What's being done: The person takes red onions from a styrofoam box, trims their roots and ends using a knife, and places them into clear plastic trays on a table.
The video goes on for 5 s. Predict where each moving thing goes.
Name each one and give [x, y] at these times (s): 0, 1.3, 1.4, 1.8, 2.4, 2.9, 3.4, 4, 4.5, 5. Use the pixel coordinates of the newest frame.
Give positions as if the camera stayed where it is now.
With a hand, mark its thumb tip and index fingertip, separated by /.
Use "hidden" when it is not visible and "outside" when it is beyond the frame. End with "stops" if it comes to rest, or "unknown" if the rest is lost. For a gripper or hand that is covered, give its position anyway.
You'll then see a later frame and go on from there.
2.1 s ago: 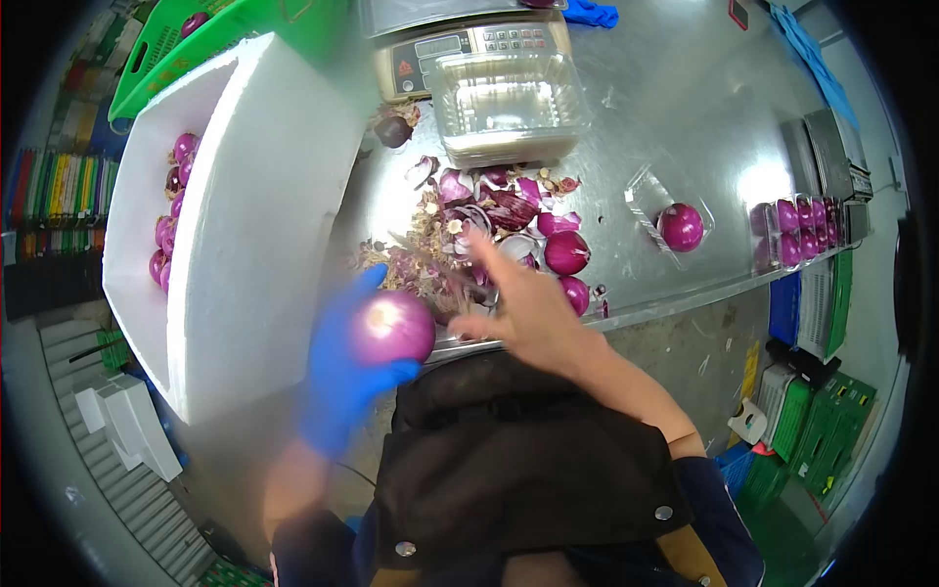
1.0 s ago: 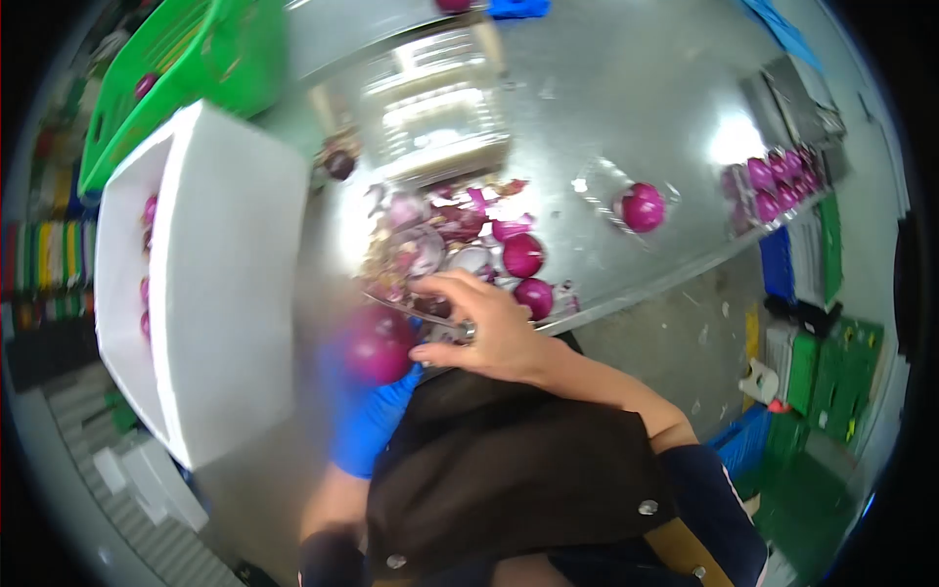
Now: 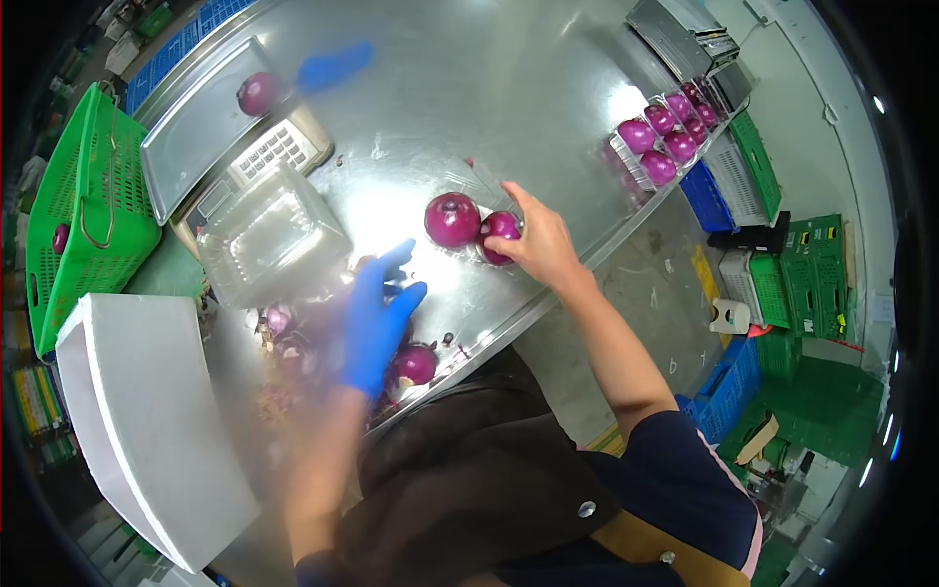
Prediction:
curved knife: [491, 188] hidden hidden [519, 206] [378, 261] [458, 203] [562, 204] [315, 406] [239, 398] [267, 471]
large red onion: [452, 219] [602, 156] stops
red onion: [500, 238] [630, 190] stops
clear plastic tray: [472, 229] [610, 177] stops
clear plastic tray: hidden hidden hidden hidden [259, 235] [396, 209] [472, 206] stops
red onion: hidden hidden hidden hidden hidden hidden [105, 417] [129, 387] [70, 462] [256, 469]
left hand: [421, 292]/[407, 245] [359, 266]/[345, 214] [281, 275]/[255, 221] [248, 306]/[251, 273] [244, 293]/[245, 273] [276, 407]/[231, 349] [113, 463]/[109, 457] [141, 395]/[121, 386] [83, 470]/[47, 436] [275, 500]/[243, 434]
right hand: [488, 246]/[507, 183] [629, 202]/[650, 176] [632, 201]/[653, 174] [526, 235]/[528, 210] [381, 295]/[378, 270] [438, 218]/[434, 201] [550, 218]/[572, 204] [313, 414]/[305, 395] [242, 422]/[240, 395] [280, 475]/[293, 441]

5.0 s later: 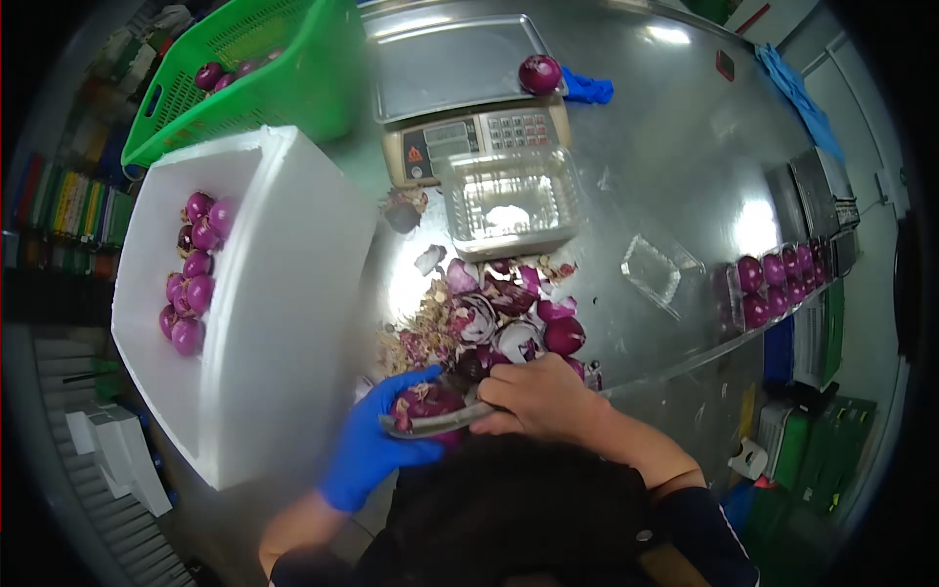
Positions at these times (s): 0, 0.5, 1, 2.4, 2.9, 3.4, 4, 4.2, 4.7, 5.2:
curved knife: [448, 421] [484, 428] [497, 355] [513, 346] [604, 281] [605, 133] [584, 77] [565, 73] [574, 52] [710, 276]
red onion: [430, 414] [472, 437] [447, 417] [452, 399] [450, 131] [461, 76] [463, 77] [463, 77] [474, 71] [669, 247]
dark red onion: [540, 73] [540, 73] [540, 73] [540, 73] [540, 73] [540, 73] [540, 73] [540, 73] [551, 73] [687, 281]
left hand: [445, 454]/[429, 372] [482, 474]/[481, 391] [454, 444]/[428, 362] [425, 404]/[445, 369] [474, 150]/[434, 101] [474, 95]/[450, 52] [426, 55]/[388, 41] [443, 64]/[404, 44] [487, 87]/[464, 45] [660, 278]/[676, 211]
right hand: [470, 430]/[501, 400] [506, 441]/[537, 412] [515, 385]/[532, 383] [517, 386]/[537, 378] [582, 289]/[588, 287] [588, 154]/[595, 145] [558, 103]/[583, 78] [540, 94]/[569, 64] [537, 80]/[572, 57] [682, 286]/[705, 263]

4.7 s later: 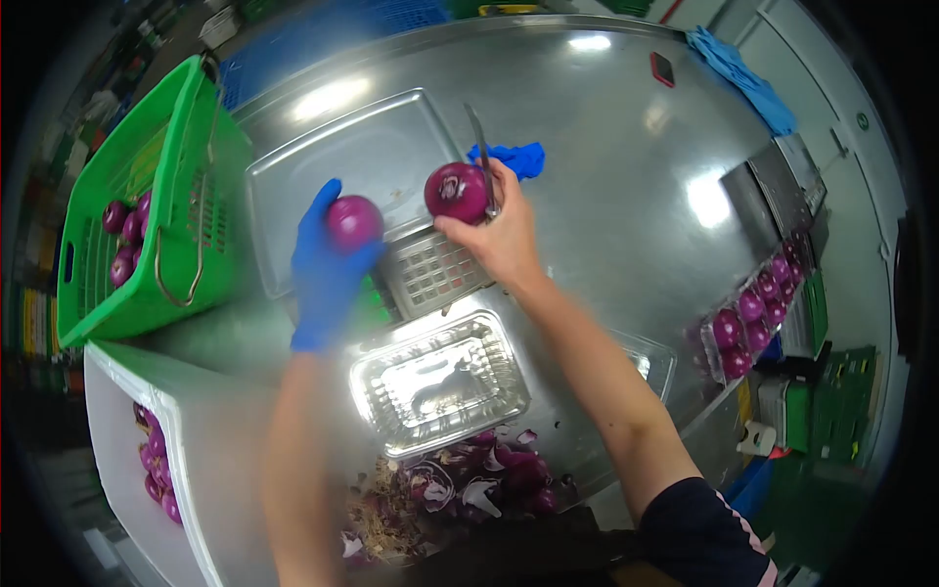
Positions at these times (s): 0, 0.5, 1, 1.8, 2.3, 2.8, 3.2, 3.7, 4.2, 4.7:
curved knife: [483, 158] [682, 384] hidden hidden hidden [625, 456] [631, 399] [664, 334] [577, 477] [444, 554]
clear plastic tray: [640, 367] [640, 367] [646, 387] [693, 386] stops
red onion: [354, 225] [630, 397] [637, 384] [696, 372] stops
dark red onion: [456, 194] [656, 389] [656, 387] [710, 390] [702, 395] stops
clear plastic tray: hidden hidden hidden hidden hidden [436, 379] [575, 369] [611, 339] stops
red onion: hidden hidden hidden hidden hidden hidden hidden hidden [160, 441] outside
left hand: [376, 244]/[334, 187] [622, 425]/[639, 356] [618, 402]/[625, 358] [570, 498]/[579, 458] [412, 452]/[429, 427] [421, 455]/[432, 442] [514, 555]/[526, 544] [169, 571]/[148, 549] [182, 462]/[183, 440] outside/[113, 546]
right hand: [437, 223]/[482, 163] [650, 409]/[676, 367] [661, 405]/[681, 372] [680, 394]/[712, 362] [678, 410]/[720, 370] [601, 471]/[605, 433] [613, 411]/[606, 389] [643, 352]/[646, 364] [558, 475]/[563, 456] [424, 567]/[430, 538]

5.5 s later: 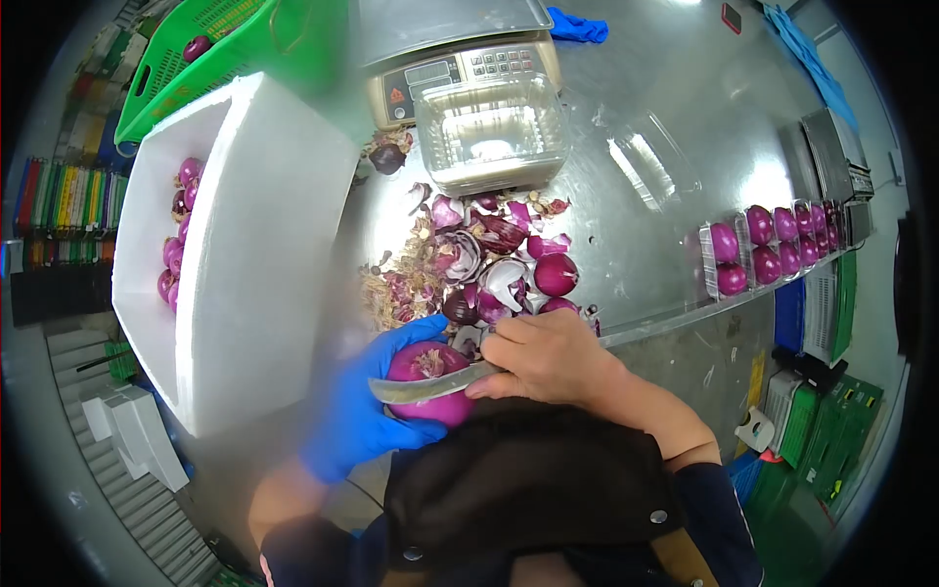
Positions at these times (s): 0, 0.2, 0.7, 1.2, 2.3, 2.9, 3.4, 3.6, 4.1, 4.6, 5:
curved knife: [437, 386] [435, 396] [470, 298] [442, 359] [499, 291] [465, 354] [445, 361] [439, 371] [439, 360] [511, 333] [634, 238]
red onion: [430, 384] [439, 390] [401, 355] [418, 358] [420, 341] [425, 343] [432, 350] [431, 348] [435, 348] [439, 340] [599, 222]
left hand: [443, 437]/[435, 325] [449, 440]/[441, 331] [361, 360]/[393, 302] [348, 342]/[431, 329] [378, 340]/[424, 307] [459, 370]/[390, 292] [468, 374]/[399, 302] [470, 375]/[402, 302] [471, 372]/[404, 298] [475, 365]/[408, 292] [495, 327]/[475, 275]
right hand: [468, 396]/[511, 362] [467, 402]/[504, 371] [489, 327]/[518, 317] [469, 371]/[510, 341] [451, 336]/[452, 325] [488, 371]/[518, 337] [475, 376]/[511, 351] [468, 380]/[510, 356] [471, 372]/[509, 350] [481, 370]/[477, 293] [585, 260]/[607, 191]

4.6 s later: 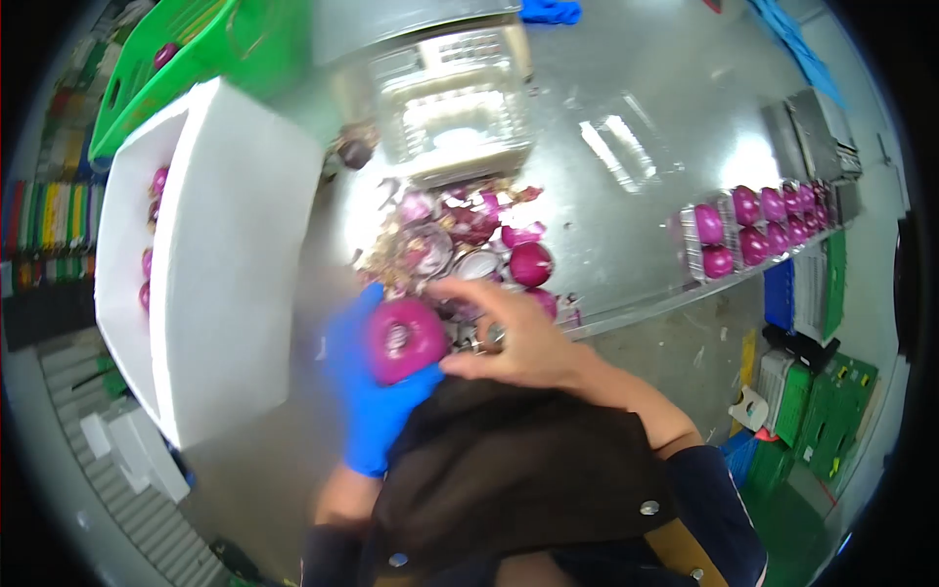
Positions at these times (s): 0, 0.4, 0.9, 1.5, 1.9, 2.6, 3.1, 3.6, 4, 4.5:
curved knife: [477, 332] [608, 224] [594, 228] [579, 231] [459, 306] [439, 309] [322, 400] [402, 339] [402, 388] [396, 408]
red onion: [405, 340] [568, 210] [648, 160] stops
red onion: hidden hidden hidden hidden hidden [119, 256] [213, 380] [313, 403] [356, 384] [387, 405]
left hand: [442, 365]/[370, 293] [458, 327]/[439, 272] [285, 428]/[259, 353] [110, 285]/[111, 266] [171, 272]/[172, 255] [137, 254]/[128, 231] [272, 431]/[250, 320] [351, 427]/[325, 338] [314, 376]/[364, 338] [336, 380]/[399, 361]
right hand: [447, 372]/[440, 291] [556, 250]/[578, 176] [645, 172]/[661, 137] [550, 240]/[556, 254] [440, 313]/[447, 320] [421, 317]/[428, 313] [343, 409]/[365, 355] [421, 360]/[453, 342] [424, 401]/[463, 370] [424, 413]/[460, 381]

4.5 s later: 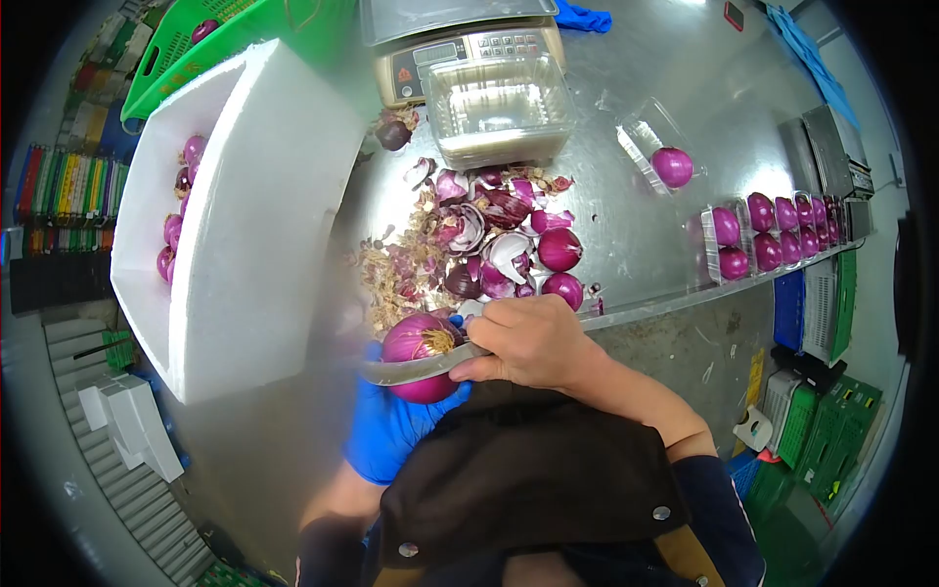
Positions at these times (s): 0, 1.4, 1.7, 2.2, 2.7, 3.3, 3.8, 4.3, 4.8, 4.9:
curved knife: [430, 365] [667, 225] [695, 236] [672, 179] [752, 150] [794, 135] [808, 142] [731, 156] [652, 148] [668, 127]
clear plastic tray: [657, 148] [657, 148] [657, 148] [662, 155] [702, 123] [807, 150] stops
red onion: [671, 167] [671, 167] [671, 167] [678, 169] [764, 164] [811, 164] stops
red onion: [424, 357] [627, 172] [669, 116] [684, 134] [767, 133] [808, 136] stops
left hand: [368, 336]/[433, 324] [631, 201]/[604, 133] [673, 139]/[670, 90] [620, 134]/[611, 107] [669, 179]/[647, 137] [692, 114]/[658, 79] [601, 86]/[569, 50] [517, 138]/[512, 130] [496, 147]/[501, 126] [501, 162]/[516, 140]
right hand: [458, 373]/[497, 341] [648, 242]/[636, 250] [680, 247]/[673, 253] [665, 193]/[689, 160] [706, 153]/[717, 129] [796, 155]/[806, 142] [804, 154]/[810, 148] [721, 153]/[720, 139] [649, 172]/[646, 157] [640, 160]/[635, 146]

